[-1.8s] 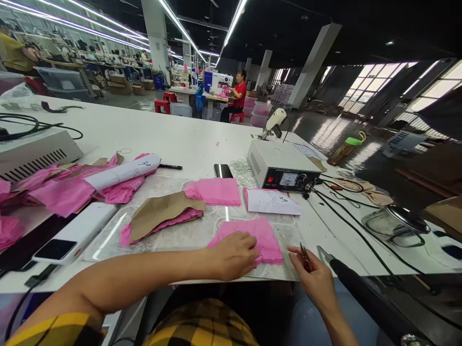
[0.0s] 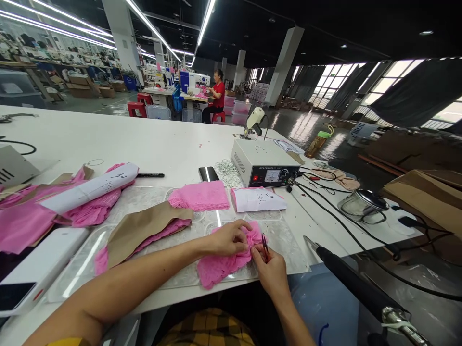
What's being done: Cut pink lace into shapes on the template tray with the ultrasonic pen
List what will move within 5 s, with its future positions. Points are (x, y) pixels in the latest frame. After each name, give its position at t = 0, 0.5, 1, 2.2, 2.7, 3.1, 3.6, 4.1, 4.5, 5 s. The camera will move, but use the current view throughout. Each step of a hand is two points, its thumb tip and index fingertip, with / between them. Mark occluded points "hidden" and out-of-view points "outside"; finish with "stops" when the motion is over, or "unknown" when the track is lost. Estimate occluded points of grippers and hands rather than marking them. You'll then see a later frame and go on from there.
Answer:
red-handled thread snips: (265, 248) (263, 245) (264, 259) (254, 261) (255, 262) (256, 261) (264, 229) (270, 262) (244, 266) (246, 262)
stack of pink lace pieces: (228, 255) (229, 252) (231, 251) (231, 253) (232, 253) (231, 253) (238, 250) (241, 243) stops
left hand: (246, 248)/(241, 253) (251, 247)/(241, 250) (251, 244)/(242, 246) (252, 247)/(241, 250) (252, 249)/(242, 254) (253, 250)/(242, 255) (242, 269)/(239, 261) (226, 277)/(223, 271) (226, 260)/(225, 267) (226, 263)/(224, 269)
right hand: (251, 246)/(250, 253) (251, 242)/(255, 249) (267, 248)/(252, 258) (257, 250)/(251, 271) (258, 251)/(247, 266) (261, 253)/(249, 266) (257, 229)/(261, 236) (255, 263)/(253, 269) (229, 267)/(235, 283) (231, 263)/(236, 271)

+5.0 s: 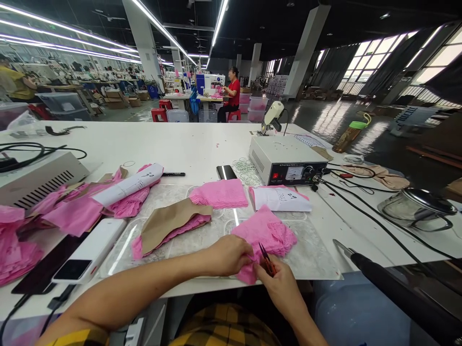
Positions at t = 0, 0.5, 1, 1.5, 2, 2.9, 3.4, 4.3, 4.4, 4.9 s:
red-handled thread snips: (267, 259) (282, 251) (270, 269) (263, 267) (264, 267) (262, 268) (263, 268) (283, 230) (286, 227) (293, 234)
stack of pink lace pieces: (263, 240) (268, 240) (274, 237) (274, 237) (273, 237) (273, 237) (272, 237) (264, 241) (265, 241) (268, 242)
left hand: (246, 259)/(244, 265) (261, 264)/(250, 266) (260, 258)/(255, 262) (260, 258)/(257, 262) (260, 258)/(257, 263) (260, 259)/(256, 264) (261, 260)/(256, 265) (293, 301)/(272, 263) (283, 283)/(271, 256) (246, 266)/(250, 263)
right hand: (251, 259)/(256, 268) (261, 250)/(268, 252) (277, 261)/(261, 278) (268, 263)/(253, 277) (271, 263)/(254, 278) (268, 263)/(252, 277) (266, 262)/(252, 276) (277, 234)/(288, 219) (279, 235)/(288, 221) (288, 237)/(294, 245)

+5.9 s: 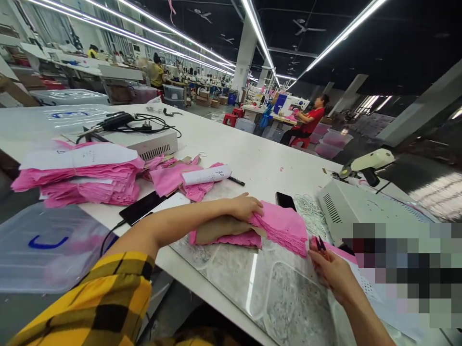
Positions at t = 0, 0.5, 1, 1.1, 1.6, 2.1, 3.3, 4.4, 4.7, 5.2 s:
red-handled thread snips: (321, 249) (264, 249) (260, 244) (258, 244) (258, 244) (256, 221) outside (362, 341) (361, 337) (353, 330)
stack of pink lace pieces: (230, 239) (230, 239) (230, 239) (230, 239) (230, 239) (238, 224) (305, 307) (281, 294) stops
brown paper pattern piece: (222, 228) (231, 205) (177, 229) (166, 234) (107, 260) (107, 260) hidden hidden hidden hidden
left hand: (251, 215)/(262, 219) (222, 214)/(219, 221) unknown
right hand: (304, 248)/(307, 248) (256, 246)/(251, 236) (251, 246)/(252, 239) (250, 246)/(252, 239) (250, 243)/(250, 236) (247, 223)/(245, 215) (347, 336)/outside (340, 324)/(328, 321) (341, 324)/(334, 335) (333, 313)/(330, 329)

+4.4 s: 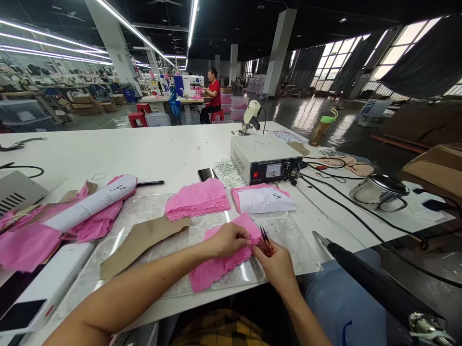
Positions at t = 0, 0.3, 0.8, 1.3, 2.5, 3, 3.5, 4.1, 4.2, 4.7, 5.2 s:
red-handled thread snips: (266, 242) (265, 241) (259, 241) (263, 236) (252, 253) stops
left hand: (249, 243)/(247, 248) (247, 254)/(245, 248) (242, 240)/(241, 248) (240, 239)/(236, 246) stops
right hand: (252, 244)/(251, 247) (253, 244)/(255, 253) (246, 241)/(251, 252) (249, 237)/(252, 240) (254, 244)/(240, 255) stops

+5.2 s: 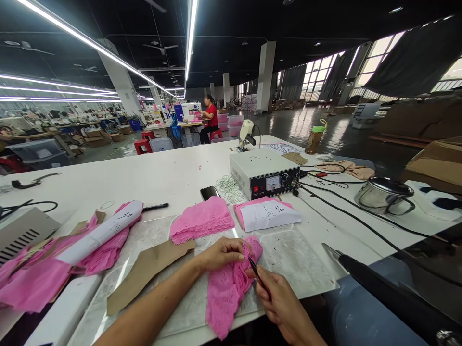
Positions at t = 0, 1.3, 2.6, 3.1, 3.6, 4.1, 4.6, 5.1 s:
red-handled thread snips: (256, 273) (287, 252) hidden (252, 283) (254, 281) (265, 273) (266, 266) (252, 292)
stack of pink lace pieces: (230, 284) (242, 285) (245, 272) (243, 273) (243, 272) (247, 272) (243, 271) (244, 267)
left hand: (247, 259)/(244, 263) (262, 275)/(264, 269) (239, 302)/(242, 302) (235, 288)/(242, 289) (242, 302)/(237, 288) (237, 283)/(233, 292) (243, 285)/(242, 293) (241, 283)/(240, 291)
right hand: (253, 264)/(250, 277) (280, 252)/(284, 269) unknown

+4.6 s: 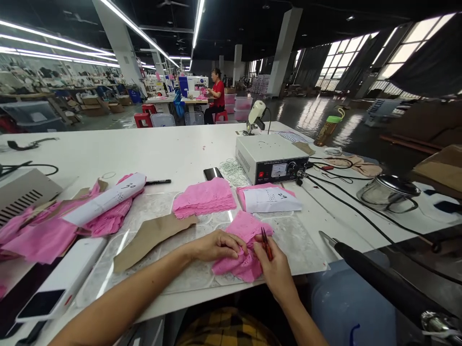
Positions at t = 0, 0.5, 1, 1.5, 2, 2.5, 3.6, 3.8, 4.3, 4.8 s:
red-handled thread snips: (266, 244) (251, 265) (249, 263) (249, 263) (248, 263) (249, 264) (265, 224) (274, 227) (280, 212) (236, 173)
stack of pink lace pieces: (243, 246) (245, 243) (245, 243) (244, 243) (245, 243) (244, 244) (243, 241) (248, 245) (254, 245) (206, 180)
left hand: (244, 258)/(241, 265) (242, 257)/(238, 263) (242, 258)/(240, 264) (241, 258)/(241, 265) (242, 258)/(241, 265) (246, 259)/(241, 271) (264, 286)/(250, 278) (281, 297)/(258, 262) (231, 276)/(236, 263) (184, 195)/(192, 194)
right hand: (255, 243)/(254, 245) (254, 261)/(249, 280) (253, 259)/(245, 277) (253, 260)/(243, 274) (251, 260)/(247, 279) (250, 260)/(243, 278) (262, 230)/(271, 236) (268, 231)/(278, 238) (263, 219)/(268, 211) (225, 176)/(230, 180)

